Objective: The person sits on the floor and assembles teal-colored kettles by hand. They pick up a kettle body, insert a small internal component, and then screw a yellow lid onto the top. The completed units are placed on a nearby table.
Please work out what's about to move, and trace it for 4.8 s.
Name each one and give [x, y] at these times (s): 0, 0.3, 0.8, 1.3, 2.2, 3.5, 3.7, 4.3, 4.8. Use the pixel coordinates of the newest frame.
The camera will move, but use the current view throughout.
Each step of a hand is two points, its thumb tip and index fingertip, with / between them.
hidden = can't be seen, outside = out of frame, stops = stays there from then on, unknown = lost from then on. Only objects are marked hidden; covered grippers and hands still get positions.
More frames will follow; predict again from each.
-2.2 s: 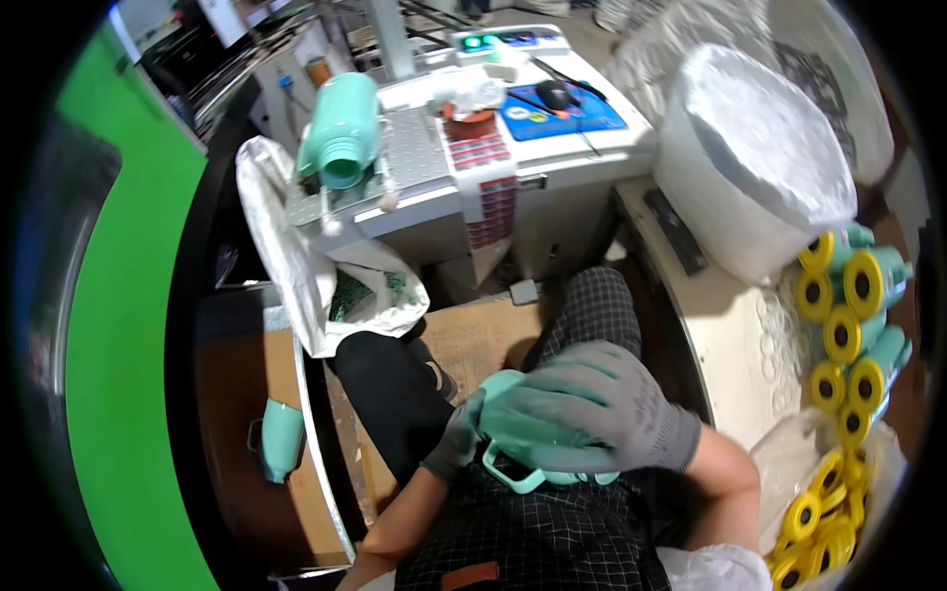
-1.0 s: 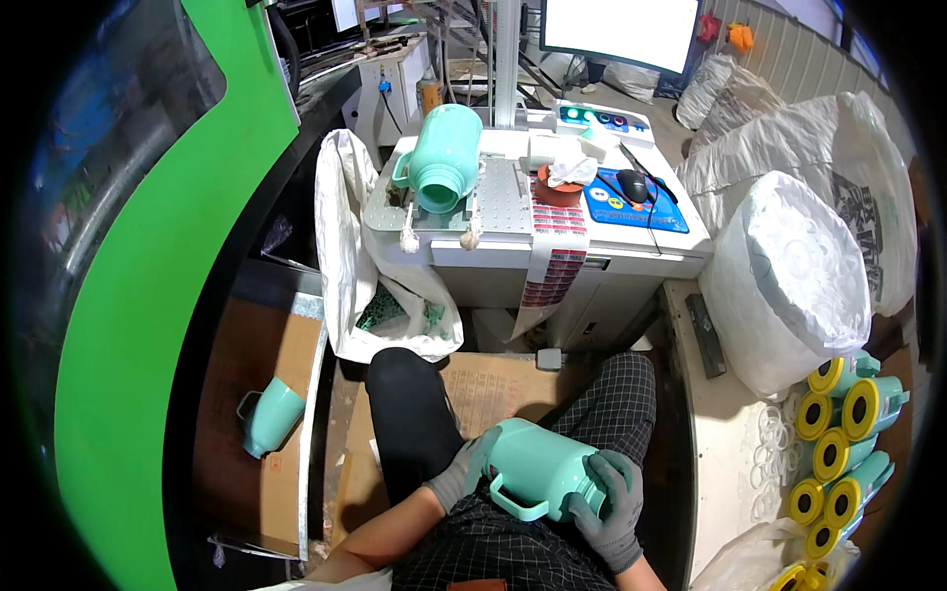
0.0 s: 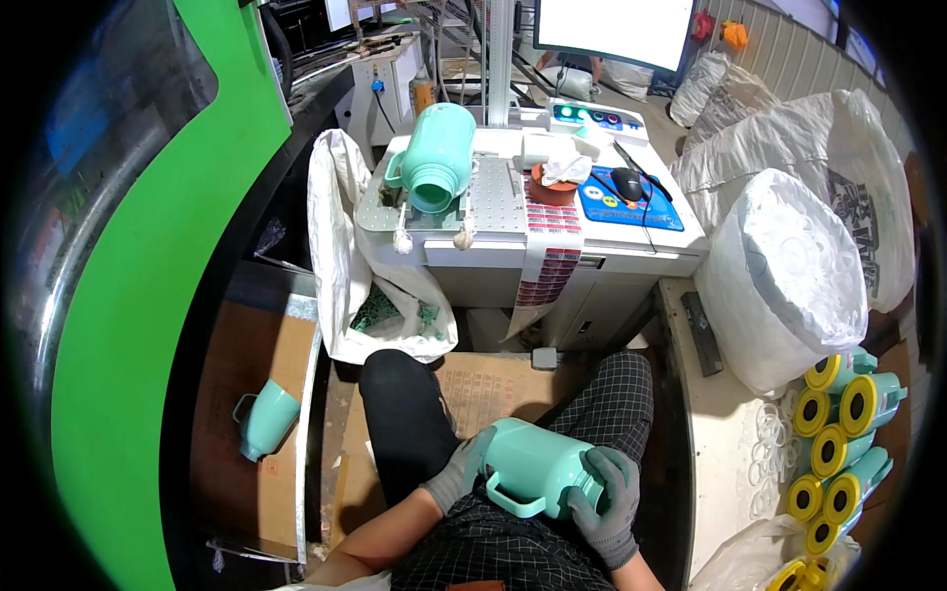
teal kettle body: [539, 465] [539, 465] [541, 466] [539, 467] [646, 372] [436, 142] [427, 141] stops
teal kettle body: [436, 155] [436, 155] [436, 155] [436, 155] [436, 155] [454, 462] [452, 459] [481, 438] [507, 444]
left hand: [487, 432]/[501, 435] [488, 430]/[502, 433] [493, 437]/[504, 433] [488, 433]/[503, 435] [442, 240]/[447, 194] [483, 485]/[457, 424] [445, 474]/[412, 422] [463, 424]/[465, 371] [488, 428]/[484, 383]
right hand: [569, 495]/[592, 458] [570, 493]/[594, 456] [575, 518]/[589, 451] [571, 520]/[584, 451] [713, 440]/[702, 401] [424, 206]/[437, 155] [421, 266]/[414, 215] [760, 517]/[782, 515] [760, 573]/[771, 573]

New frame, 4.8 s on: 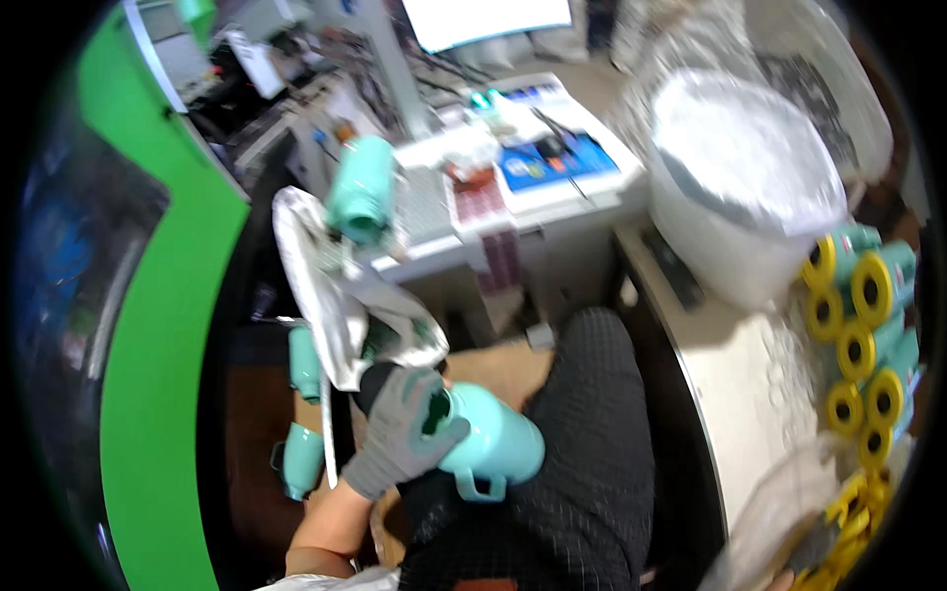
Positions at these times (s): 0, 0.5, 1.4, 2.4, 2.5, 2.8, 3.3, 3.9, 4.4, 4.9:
teal kettle body: [488, 439] [517, 374] [515, 383] [862, 199] [858, 184] hidden hidden hidden hidden hidden
teal kettle body: [300, 460] [300, 460] [300, 460] [300, 460] [300, 460] [300, 460] [317, 452] [303, 409] [313, 346] [517, 409]
yellow lid: [843, 517] [671, 316] [625, 357] [870, 185] [865, 163] hidden hidden hidden hidden hidden
left hand: [462, 425]/[445, 384] [406, 384]/[422, 370] [383, 382]/[399, 371] [546, 458]/[550, 420] [541, 456]/[543, 418] [413, 393]/[395, 376] [296, 485]/[304, 487] [297, 436]/[285, 433] [302, 418]/[295, 417] [547, 457]/[537, 383]
right hand: [821, 520]/[833, 517] [695, 320]/[682, 306] [643, 396]/[633, 357] [849, 224]/[830, 192] [794, 238]/[776, 208] [545, 417]/[538, 398] [520, 463]/[520, 448] [469, 471]/[467, 453] [460, 422]/[466, 376] [555, 410]/[548, 389]

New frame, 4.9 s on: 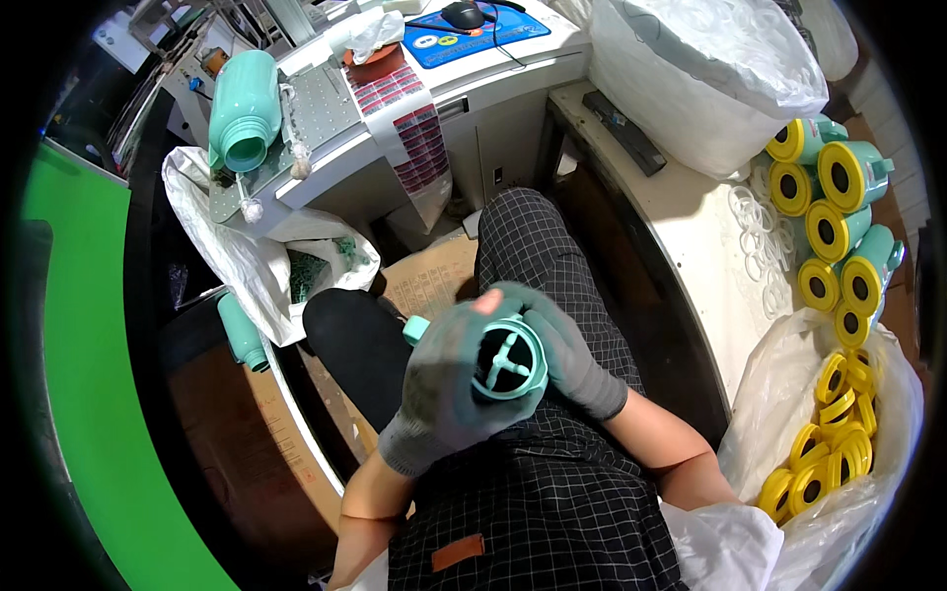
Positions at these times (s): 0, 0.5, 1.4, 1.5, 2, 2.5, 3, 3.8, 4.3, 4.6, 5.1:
teal kettle body: [496, 355] [479, 354] [439, 376] [438, 352] [524, 348] [542, 351] [567, 362] [477, 402] [476, 412] [472, 409] [493, 384]
white gasket ring: hidden hidden hidden hidden hidden [747, 274] [518, 252] [491, 323] hidden hidden hidden
left hand: [537, 382]/[501, 301] [586, 396]/[587, 306] [512, 412]/[482, 345] [487, 406]/[460, 334] [481, 371]/[464, 296] [487, 364]/[471, 290] [509, 358]/[481, 274] [499, 361]/[494, 330] [470, 322]/[461, 299] [460, 326]/[463, 308] [506, 331]/[478, 280]
right hand: [525, 319]/[508, 293] [584, 390]/[582, 381] [496, 256]/[493, 224] [558, 277]/[561, 271] [742, 250]/[752, 252] [742, 274]/[746, 276] [532, 302]/[542, 284] [516, 387]/[502, 348] [482, 373]/[482, 339] [484, 378]/[481, 348] [543, 389]/[569, 347]

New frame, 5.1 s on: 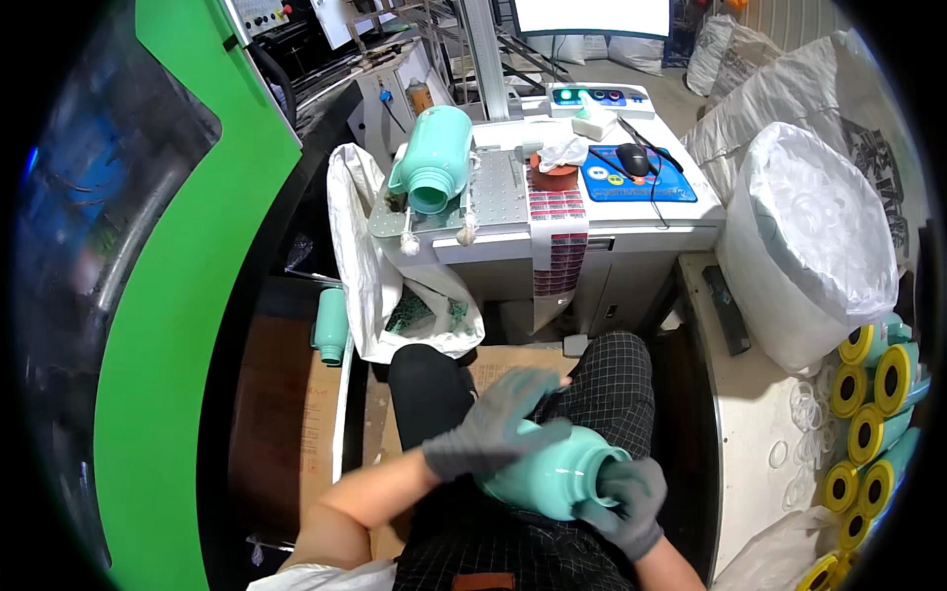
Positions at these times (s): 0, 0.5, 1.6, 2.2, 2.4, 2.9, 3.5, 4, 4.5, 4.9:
teal kettle body: [547, 470] [667, 414] [670, 393] [666, 393] [666, 394] [662, 395] [657, 394] [662, 396] [657, 398] [655, 403]
small red label sticker: hidden hidden hidden [544, 393] [545, 406] [531, 404] [530, 407] [542, 408] [535, 388] [627, 361]
left hand: [567, 442]/[566, 395] [553, 325]/[541, 304] [548, 304]/[543, 293] [535, 393]/[538, 392] [532, 405]/[542, 407] [507, 398]/[522, 398] [520, 401]/[529, 408] [525, 406]/[530, 409] [523, 397]/[517, 404] [611, 366]/[614, 360]
right hand: [569, 499]/[607, 476] [726, 481]/[713, 461] [677, 474]/[714, 439] [667, 470]/[712, 440] [663, 470]/[708, 442] [657, 471]/[708, 442] [649, 474]/[701, 444] [651, 475]/[708, 446] [645, 481]/[702, 447] [645, 490]/[704, 453]

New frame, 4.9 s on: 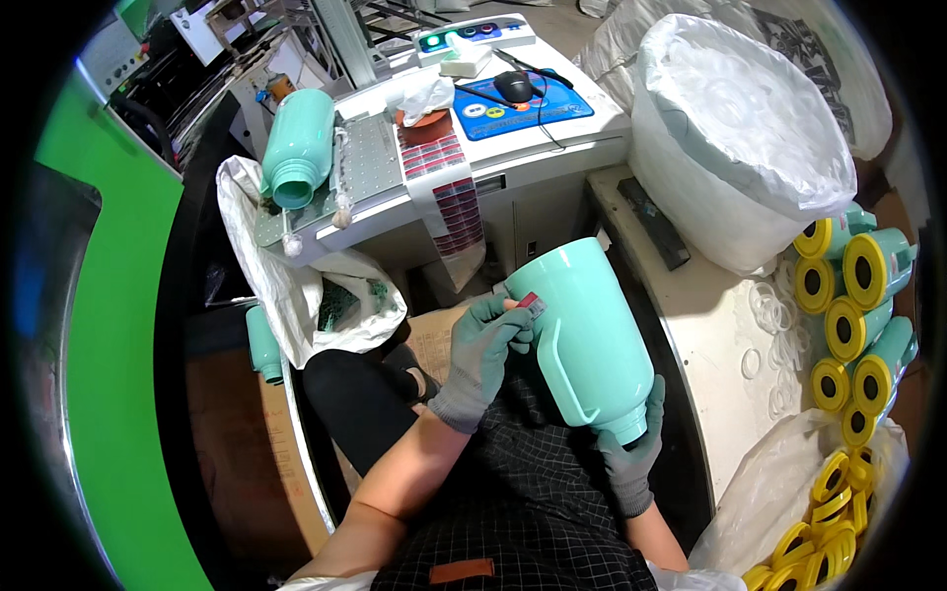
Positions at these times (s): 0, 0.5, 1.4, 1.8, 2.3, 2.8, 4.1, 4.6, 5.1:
teal kettle body: [299, 146] [299, 146] [299, 146] [299, 146] [299, 146] [291, 150] [397, 430] [445, 428] [459, 441]
teal kettle body: [583, 338] [579, 342] [565, 343] [561, 348] [584, 330] [581, 203] [297, 148] stops
small red label sticker: [531, 304] [527, 318] [512, 325] [512, 331] [572, 285] [555, 142] hidden hidden hidden
left hand: [514, 314]/[516, 306] [513, 321]/[521, 320] [467, 307]/[463, 295] [514, 339]/[483, 302] [448, 316]/[413, 275] [302, 220]/[302, 195] [380, 423]/[362, 362] [394, 375]/[398, 329] [416, 390]/[408, 348]
right hand: [597, 435]/[656, 380] [586, 446]/[652, 385] [582, 431]/[634, 373] [590, 429]/[639, 373] [632, 409]/[649, 360] [649, 303]/[662, 255] [396, 280]/[390, 221] [768, 415]/[794, 409] [804, 457]/[813, 466]

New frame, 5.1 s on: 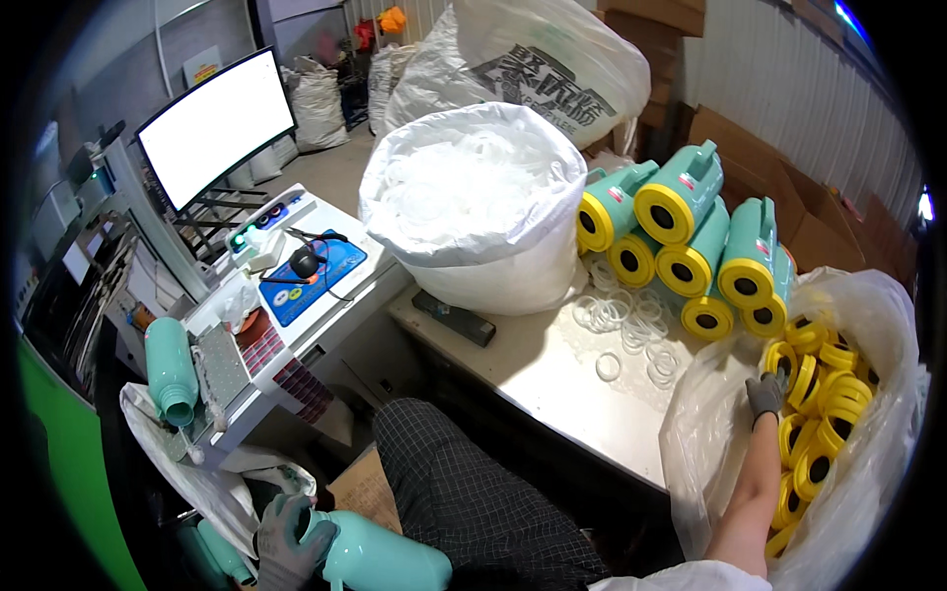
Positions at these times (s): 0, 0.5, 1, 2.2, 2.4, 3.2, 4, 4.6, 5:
teal kettle body: [379, 558] [373, 558] [332, 502] [370, 521] [365, 522] [392, 510] [621, 109] hidden hidden
yellow lid: [780, 365] [760, 381] [468, 465] [341, 501] [345, 496] [447, 451] [659, 106] hidden hidden
small red label sticker: hidden hidden [377, 502] [405, 519] [407, 520] [465, 514] hidden hidden hidden
left hand: [329, 533]/[308, 505] [330, 532]/[313, 509] [264, 534]/[272, 526] [340, 543]/[349, 540] [314, 545]/[327, 542] [311, 542]/[302, 527] [391, 533]/[364, 498] [289, 540]/[261, 535] [266, 581]/[274, 588]
right hand: [748, 379]/[763, 376] [741, 393]/[758, 366] [518, 437]/[511, 423] [430, 505]/[415, 465] [434, 504]/[422, 465] [488, 448]/[471, 450] [622, 118]/[654, 111] [446, 491]/[434, 479] [456, 481]/[452, 469]

